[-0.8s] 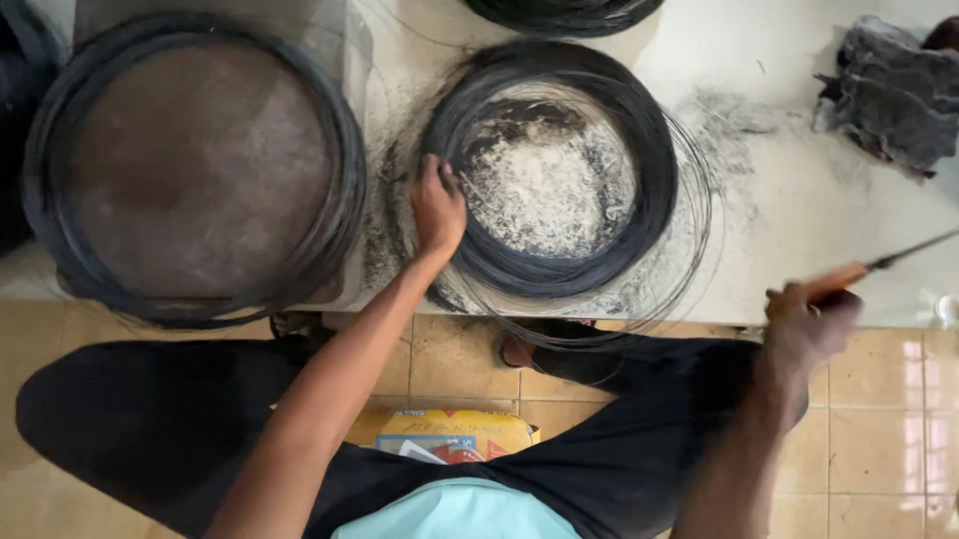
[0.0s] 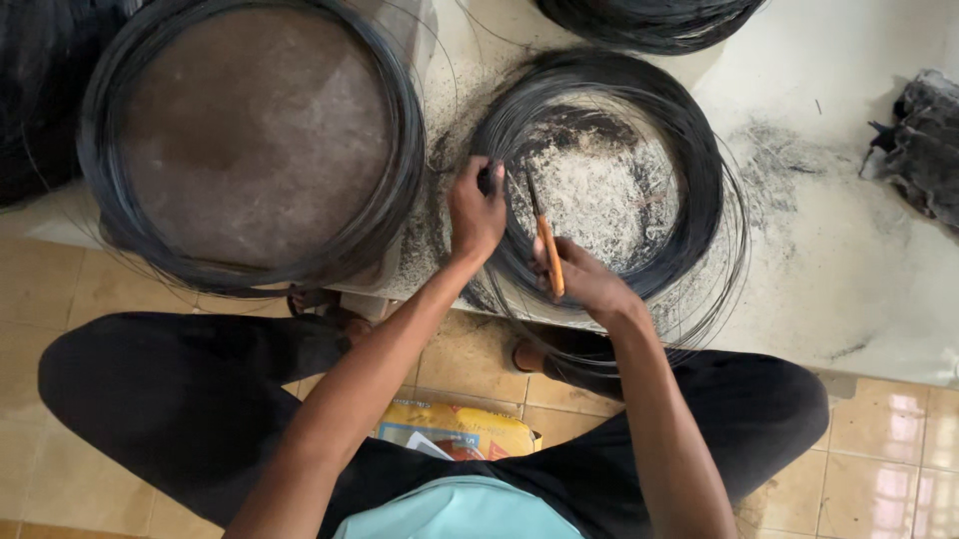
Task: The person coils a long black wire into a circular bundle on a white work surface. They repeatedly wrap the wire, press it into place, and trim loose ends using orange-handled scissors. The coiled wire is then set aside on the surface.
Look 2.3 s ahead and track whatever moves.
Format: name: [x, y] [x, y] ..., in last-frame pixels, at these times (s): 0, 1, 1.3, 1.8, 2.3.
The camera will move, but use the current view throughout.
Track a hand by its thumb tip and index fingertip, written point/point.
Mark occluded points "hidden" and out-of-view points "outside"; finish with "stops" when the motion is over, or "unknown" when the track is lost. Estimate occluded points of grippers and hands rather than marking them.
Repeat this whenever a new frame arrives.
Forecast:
orange-handled scissors: [544, 232] [542, 201] [544, 200] [565, 207] [585, 212]
loose loops of thin black wire: [599, 237] [593, 235] [596, 234] [596, 232] [636, 186]
left hand: [497, 168]/[498, 167] [511, 194]/[519, 173] [513, 193]/[520, 172] [507, 167]/[512, 161] [517, 126]/[522, 134]
right hand: [530, 244]/[533, 258] [523, 206]/[530, 240] [520, 219]/[525, 240] [555, 230]/[575, 221] [681, 352]/[737, 329]

